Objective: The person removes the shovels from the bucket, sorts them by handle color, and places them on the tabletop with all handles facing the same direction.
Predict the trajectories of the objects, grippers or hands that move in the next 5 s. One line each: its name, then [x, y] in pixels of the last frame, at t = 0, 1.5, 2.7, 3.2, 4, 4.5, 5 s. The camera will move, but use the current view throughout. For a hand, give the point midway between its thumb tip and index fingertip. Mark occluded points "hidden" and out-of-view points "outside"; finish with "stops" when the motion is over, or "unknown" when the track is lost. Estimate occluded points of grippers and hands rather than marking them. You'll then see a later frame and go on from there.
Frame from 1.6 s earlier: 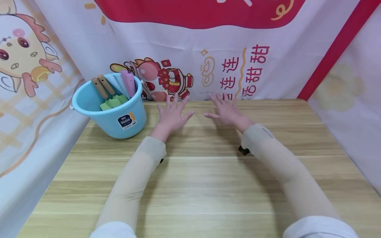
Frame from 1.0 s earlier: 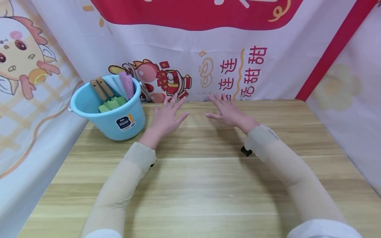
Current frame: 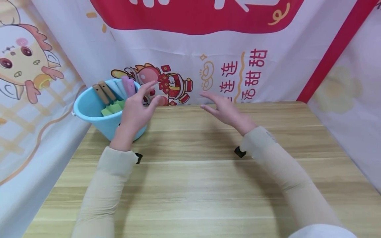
left hand: [155, 89] [83, 85] [71, 102] [75, 101] [74, 98] [78, 97] [79, 98]
right hand: [197, 100] [165, 101] [142, 108] [135, 105] [133, 103] [136, 103] [140, 103]

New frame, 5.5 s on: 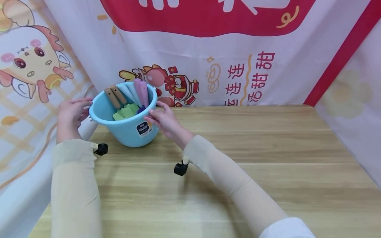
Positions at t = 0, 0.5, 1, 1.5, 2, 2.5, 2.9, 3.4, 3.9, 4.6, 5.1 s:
light blue plastic bucket: [127, 115] [131, 116] [133, 117] [137, 118] [140, 119] [144, 119] [146, 120] [150, 120] [155, 120] [161, 121] [164, 122]
left hand: [92, 99] [95, 101] [99, 101] [103, 101] [107, 102] [110, 103] [113, 105] [115, 105] [121, 107] [125, 107] [129, 107]
right hand: [150, 105] [154, 105] [157, 106] [162, 107] [166, 107] [171, 107] [174, 108] [178, 107] [184, 107] [190, 107] [193, 108]

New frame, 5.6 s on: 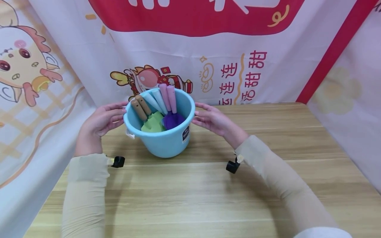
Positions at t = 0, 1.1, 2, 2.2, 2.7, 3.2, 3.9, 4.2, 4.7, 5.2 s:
light blue plastic bucket: [161, 123] [169, 123] [178, 123] [180, 123] [182, 124] [184, 125] stops
left hand: [125, 107] [135, 107] [143, 107] [145, 107] [147, 108] [149, 108] [150, 108] [150, 108] stops
right hand: [192, 109] [201, 108] [210, 108] [211, 108] [213, 109] [216, 110] stops

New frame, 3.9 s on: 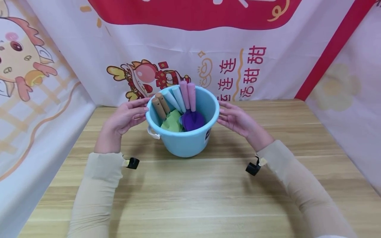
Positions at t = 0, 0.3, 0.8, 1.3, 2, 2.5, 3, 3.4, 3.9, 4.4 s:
right hand: [214, 106] [216, 107] [217, 106] [216, 106] [214, 88] [199, 83] [188, 83] [185, 84] [185, 85] [186, 90]

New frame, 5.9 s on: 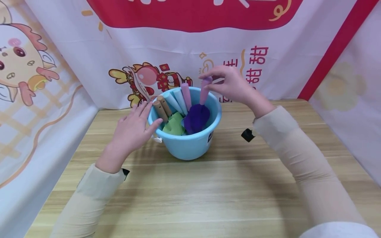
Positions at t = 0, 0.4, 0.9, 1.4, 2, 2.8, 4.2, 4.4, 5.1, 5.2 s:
pointed purple shovel with pink handle: [202, 104] [203, 99] [207, 91] [212, 81] [225, 73] [248, 65] [259, 91] [256, 96] [250, 107] [249, 109]
right hand: [200, 83] [204, 75] [214, 62] [228, 51] [253, 43] [287, 40] [288, 78] [284, 83] [272, 96] [271, 99]

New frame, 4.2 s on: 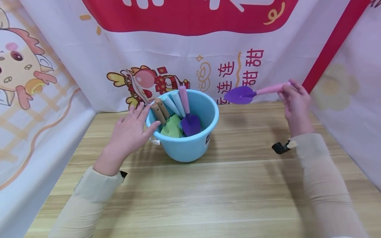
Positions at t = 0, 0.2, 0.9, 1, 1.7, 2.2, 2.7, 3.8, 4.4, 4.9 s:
pointed purple shovel with pink handle: [255, 93] [253, 97] [247, 108] [246, 110] [241, 116] [240, 117] stops
right hand: [283, 80] [279, 85] [268, 98] [267, 100] [260, 106] [259, 107] [258, 109] [257, 113] [258, 114] [263, 113]

